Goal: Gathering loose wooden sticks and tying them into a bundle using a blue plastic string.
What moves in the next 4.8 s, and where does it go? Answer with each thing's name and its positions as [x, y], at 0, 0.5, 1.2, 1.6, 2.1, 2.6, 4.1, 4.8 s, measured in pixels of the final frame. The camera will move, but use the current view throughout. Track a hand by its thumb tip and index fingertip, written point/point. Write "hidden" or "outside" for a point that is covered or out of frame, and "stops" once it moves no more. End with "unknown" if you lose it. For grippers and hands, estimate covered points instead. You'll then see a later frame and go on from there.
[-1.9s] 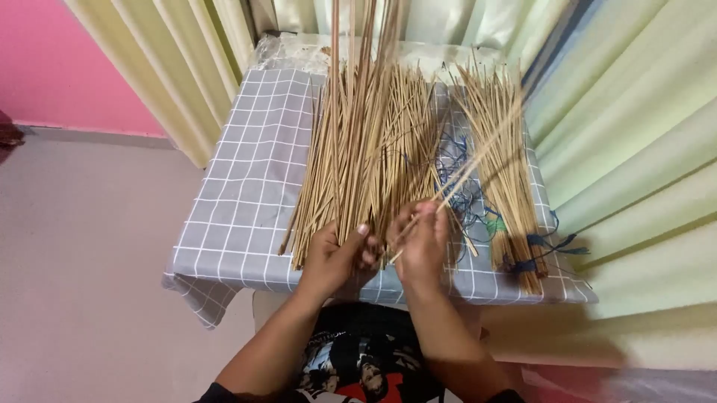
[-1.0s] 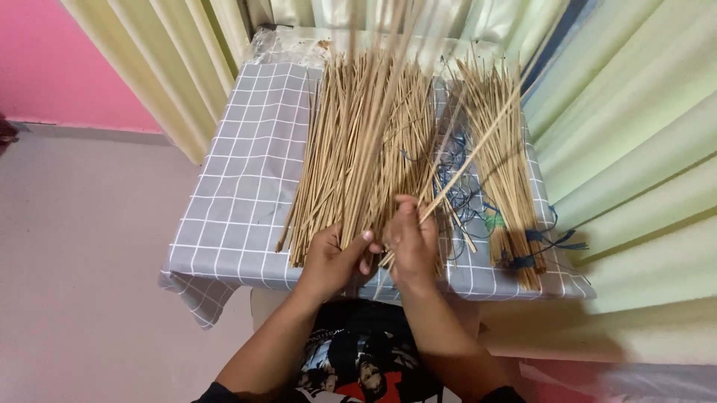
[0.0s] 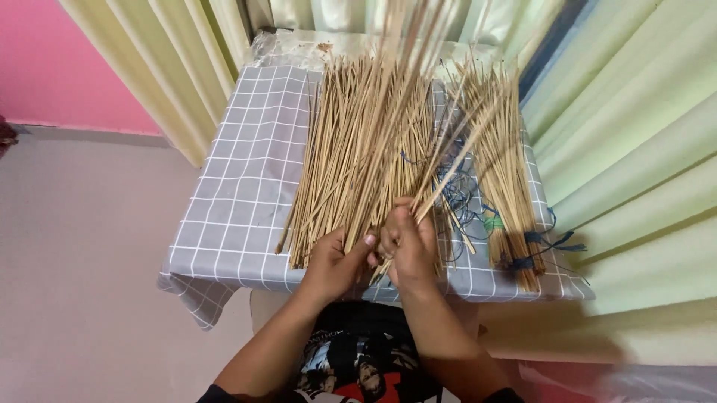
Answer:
bundle of wooden sticks: [457, 160] [457, 156] [462, 160] [471, 164] [479, 163] [493, 162] [494, 155] [499, 161]
handful of wooden sticks: [387, 123] [386, 122] [375, 120] [404, 129] [402, 115] [417, 133] [407, 138] [399, 133]
left hand: [377, 235]/[376, 260] [369, 233]/[371, 246] [373, 230]/[369, 253] [378, 245]/[366, 264] [377, 241]/[368, 264] [389, 247]/[373, 270] [375, 235]/[379, 251] [373, 237]/[375, 258]
right hand: [407, 207]/[400, 202] [385, 211]/[381, 213] [403, 209]/[391, 207] [396, 217]/[392, 225] [394, 210]/[389, 208] [403, 206]/[388, 204] [392, 209]/[386, 219] [393, 212]/[385, 212]

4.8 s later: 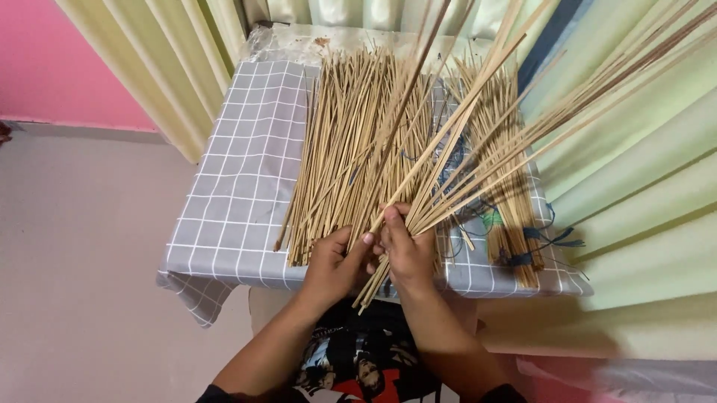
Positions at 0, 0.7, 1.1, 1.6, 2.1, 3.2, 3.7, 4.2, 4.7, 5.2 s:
bundle of wooden sticks: [499, 157] [497, 159] [502, 169] [504, 166] [495, 155] [501, 156] [501, 157] [504, 157] [518, 156] [543, 167]
handful of wooden sticks: [398, 129] [378, 125] [396, 144] [386, 123] [422, 144] [439, 145] [451, 151] [433, 159] hidden hidden
left hand: [372, 234]/[374, 256] [368, 234]/[371, 241] [375, 242]/[374, 252] [363, 231]/[363, 257] [375, 243]/[377, 273] [379, 245]/[382, 265] [380, 245]/[380, 275] [379, 250]/[371, 277] [373, 246]/[368, 274] [404, 298]/[385, 284]
right hand: [391, 209]/[383, 209] [392, 207]/[380, 201] [395, 206]/[391, 205] [425, 203]/[404, 205] [391, 208]/[391, 208] [408, 208]/[399, 205] [413, 205]/[405, 210] [414, 205]/[409, 202] [430, 203]/[412, 200] [467, 218]/[446, 251]

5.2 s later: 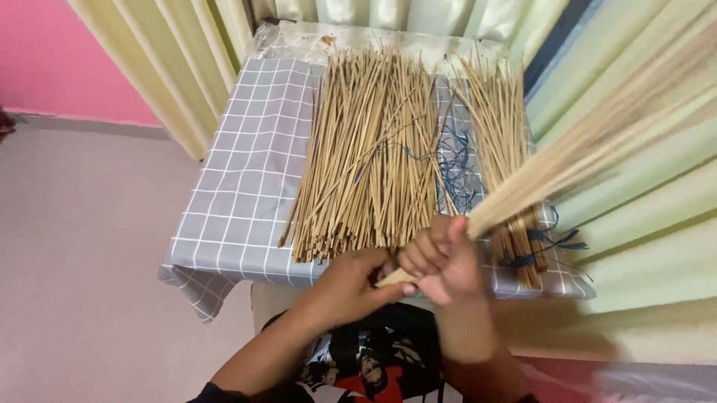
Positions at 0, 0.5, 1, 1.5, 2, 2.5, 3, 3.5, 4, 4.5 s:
bundle of wooden sticks: [549, 168] [612, 184] [573, 166] [578, 155] [582, 155] [581, 154] [583, 157] [579, 153] [535, 118] [541, 123]
handful of wooden sticks: hidden [314, 155] [314, 155] [311, 156] [271, 130] [269, 82] [282, 70] [237, 79] [314, 111] [361, 114]
left hand: [408, 296]/[389, 282] [285, 164]/[282, 170] [318, 180]/[302, 176] [325, 174]/[302, 178] [281, 141]/[282, 146] [285, 92]/[287, 108] [306, 72]/[306, 103] [283, 143]/[287, 166] [333, 193]/[333, 208] [365, 215]/[371, 225]
right hand: [472, 218]/[450, 251] [507, 205]/[518, 223] [489, 201]/[483, 229] [482, 204]/[477, 226] [481, 204]/[475, 224] [479, 206]/[474, 227] [481, 203]/[480, 230] [481, 205]/[476, 222] [450, 197]/[439, 200] [419, 196]/[404, 196]

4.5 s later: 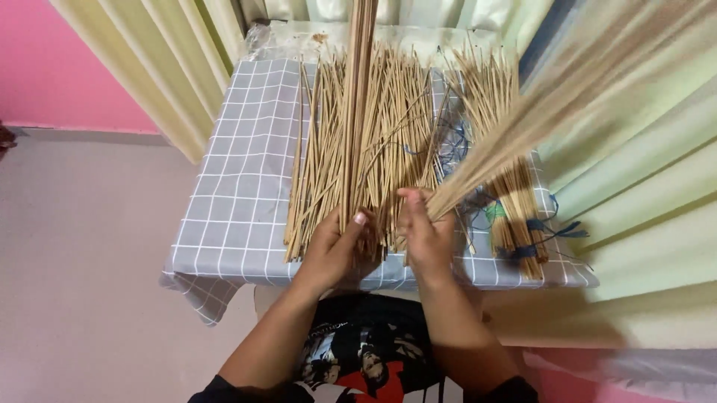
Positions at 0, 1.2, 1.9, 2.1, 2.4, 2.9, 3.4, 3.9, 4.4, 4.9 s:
bundle of wooden sticks: [538, 114] [526, 121] [509, 124] [544, 152] [512, 118] [515, 118] [524, 128] [536, 132] stops
handful of wooden sticks: [355, 112] [366, 112] [374, 118] [350, 117] [397, 120] [394, 125] [405, 126] [425, 127] [433, 129] [407, 122]
left hand: [363, 214]/[370, 224] [365, 221]/[370, 245] [367, 229]/[375, 238] [360, 218]/[370, 235] [375, 232]/[381, 247] [379, 235]/[369, 255] [380, 234]/[370, 262] [384, 237]/[371, 265] [386, 242]/[371, 271] [378, 231]/[373, 264]
right hand: [417, 193]/[402, 193] [405, 201]/[404, 203] [388, 213]/[387, 216] [421, 201]/[410, 202] [394, 208]/[388, 215] [393, 204]/[395, 209] [392, 211]/[394, 207] [399, 210]/[392, 205] [401, 211]/[396, 203] [413, 204]/[397, 225]

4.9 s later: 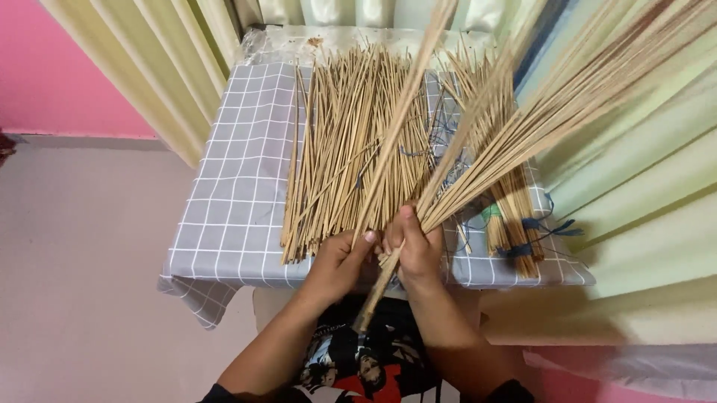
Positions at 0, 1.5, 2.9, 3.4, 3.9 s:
bundle of wooden sticks: [527, 134] [527, 152] [521, 151] [621, 207] [555, 133]
handful of wooden sticks: [400, 123] [455, 129] hidden hidden hidden
left hand: [373, 231]/[368, 265] [379, 246]/[368, 280] [402, 280]/[375, 282] [370, 271]/[354, 262] [291, 181]/[281, 185]
right hand: [408, 205]/[392, 226] [392, 209]/[396, 204] [395, 221]/[396, 236] [549, 216]/[543, 239] [464, 206]/[469, 228]

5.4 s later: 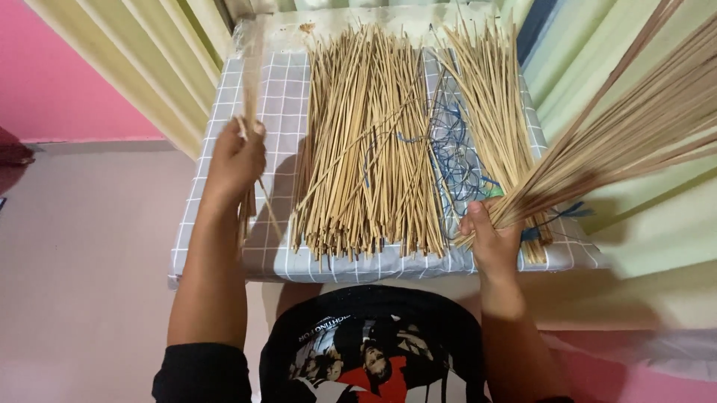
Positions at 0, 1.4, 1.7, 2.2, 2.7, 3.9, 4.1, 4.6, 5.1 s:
bundle of wooden sticks: [594, 151] [513, 95] [556, 119] [519, 100] [548, 117] [623, 138] [592, 141] [414, 74] [172, 207]
handful of wooden sticks: [249, 129] [380, 122] [368, 116] [376, 133] [385, 132] [281, 150] [294, 146] hidden hidden
left hand: [260, 129]/[262, 129] [363, 226]/[376, 244] [353, 222]/[365, 240] [361, 227]/[373, 227] [367, 229]/[368, 237] [285, 177]/[283, 184] [299, 178]/[293, 178] [345, 197]/[321, 136] [221, 191]/[243, 198]
right hand: [475, 198]/[478, 217] [384, 199]/[380, 205] [422, 191]/[414, 195] [384, 203]/[385, 199] [397, 197]/[387, 194] [529, 154]/[535, 171] [473, 187]/[481, 202] [393, 164]/[408, 172] [327, 236]/[315, 215]

